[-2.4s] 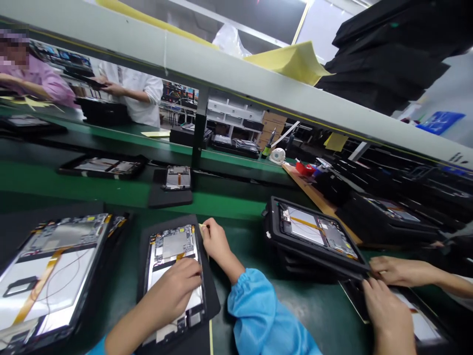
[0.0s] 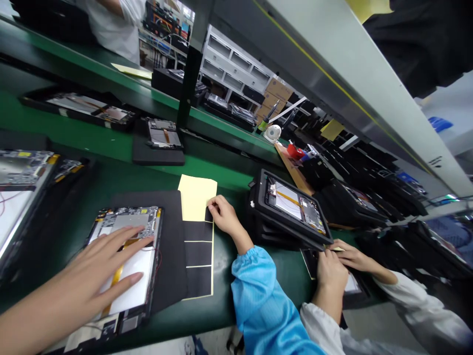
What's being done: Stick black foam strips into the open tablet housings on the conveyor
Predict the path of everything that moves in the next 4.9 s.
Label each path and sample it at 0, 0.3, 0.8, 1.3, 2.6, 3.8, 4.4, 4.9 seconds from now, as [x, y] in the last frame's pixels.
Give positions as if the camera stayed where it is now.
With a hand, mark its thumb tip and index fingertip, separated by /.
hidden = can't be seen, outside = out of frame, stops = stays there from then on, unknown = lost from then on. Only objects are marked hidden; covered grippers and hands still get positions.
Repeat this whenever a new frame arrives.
yellow backing sheet with black foam strips: [197, 235] [197, 235] [199, 232] [198, 222] stops
small black foam strip: [209, 209] [208, 208] [221, 196] hidden [122, 292] [119, 284] [99, 286] [116, 279]
left hand: [133, 269]/[151, 241] [167, 250]/[187, 239] [202, 228]/[207, 223] [192, 241]/[193, 245] [135, 277]/[173, 255] [152, 253]/[175, 248] [152, 251]/[174, 238] [143, 271]/[167, 265]
right hand: [210, 207]/[208, 208] [211, 205]/[210, 207] [226, 195]/[224, 197] [199, 236]/[198, 240] [150, 310]/[159, 275] [148, 304]/[155, 276] [153, 288]/[158, 262] [152, 293]/[162, 269]

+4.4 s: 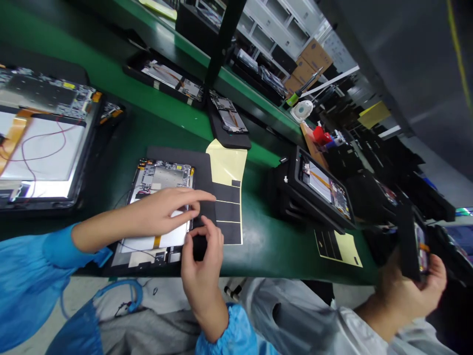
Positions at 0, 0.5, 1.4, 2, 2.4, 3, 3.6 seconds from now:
small black foam strip: [191, 225] [193, 225] [192, 212] [190, 211] [191, 210] [190, 209] [190, 221]
left hand: [195, 207]/[213, 199] [186, 222]/[205, 221] [190, 194]/[210, 192] [190, 195]/[216, 189] [191, 198]/[214, 191] [189, 211]/[205, 203] [192, 202]/[211, 194]
right hand: [193, 237]/[200, 217] [193, 241]/[204, 224] [196, 218]/[195, 215] [192, 215]/[191, 214] [318, 174]/[285, 178] [199, 203]/[192, 207] [181, 239]/[178, 225]

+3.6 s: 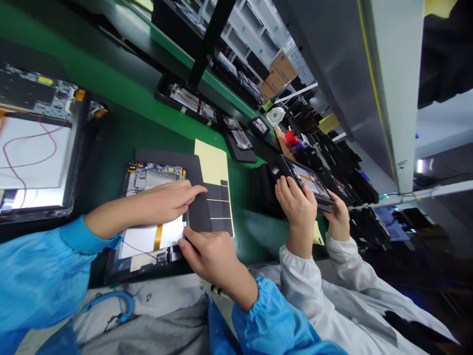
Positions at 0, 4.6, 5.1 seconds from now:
open tablet with white battery and orange ribbon: [237, 134] hidden [269, 146]
black foam mat: [239, 143] hidden [259, 155]

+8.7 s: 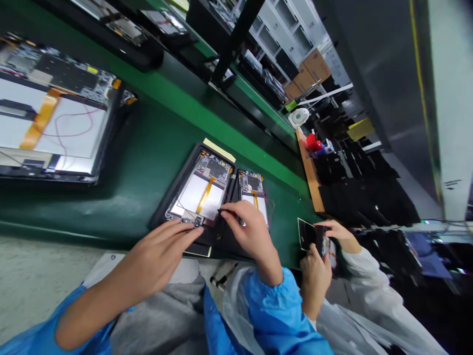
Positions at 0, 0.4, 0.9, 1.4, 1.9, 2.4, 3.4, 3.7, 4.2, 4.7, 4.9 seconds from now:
left hand: [176, 244]/[201, 231] [182, 221]/[205, 214] [181, 222]/[204, 210] [181, 223]/[202, 211] [179, 223]/[201, 210] [178, 224]/[202, 212] [180, 225]/[200, 211] [188, 231]/[204, 211] [196, 228]/[209, 207] [199, 220]/[205, 201] [206, 219]/[210, 205]
right hand: [223, 213]/[217, 212] [214, 229]/[209, 227] [208, 223]/[203, 228] [212, 235]/[206, 230] [213, 220]/[216, 213] [219, 230]/[206, 221] [205, 228]/[199, 227] [208, 223]/[206, 208] [218, 216]/[214, 207] [214, 215]/[215, 216] [214, 217]/[218, 205]

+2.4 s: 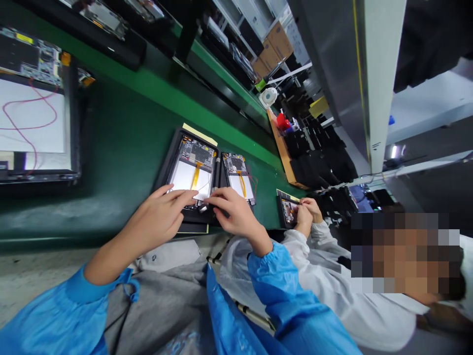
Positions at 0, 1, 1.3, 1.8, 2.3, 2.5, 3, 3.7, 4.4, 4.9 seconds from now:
small black foam strip: hidden hidden hidden hidden [206, 188] [209, 187] [210, 196] [210, 198] [203, 194] [199, 198]
left hand: [177, 209]/[197, 194] [180, 208]/[196, 193] [188, 212]/[200, 193] [194, 209]/[202, 190] [198, 200]/[198, 184] [204, 199]/[205, 186] [208, 200]/[206, 192] [200, 203]/[210, 183] [197, 200]/[207, 179] [192, 202]/[199, 178]
right hand: [216, 207]/[202, 202] [202, 208]/[196, 209] [204, 204]/[200, 191] [212, 195]/[208, 188] [210, 194]/[211, 195] [211, 195]/[213, 185] [210, 199]/[214, 203] [207, 198]/[212, 204] [202, 201]/[202, 205] [202, 200]/[201, 206]

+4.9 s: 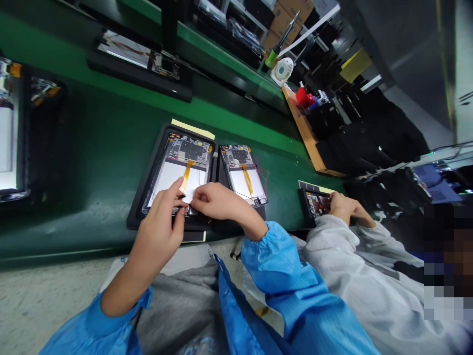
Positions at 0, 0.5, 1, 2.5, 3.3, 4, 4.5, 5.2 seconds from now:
small black foam strip: [187, 203] [184, 205] [189, 197] [199, 211] [198, 201] stops
left hand: [178, 208]/[183, 179] [174, 209]/[181, 179] [179, 213]/[191, 179] [200, 213]/[208, 188] [196, 207]/[195, 183] [197, 207]/[194, 183] [199, 209]/[197, 184] [199, 206]/[192, 181]
right hand: [195, 204]/[195, 211] [194, 204]/[198, 210] [191, 192]/[201, 205] [213, 205]/[224, 215] [203, 204]/[199, 203] [210, 210]/[205, 212] [208, 203]/[204, 206] [210, 207]/[201, 212]

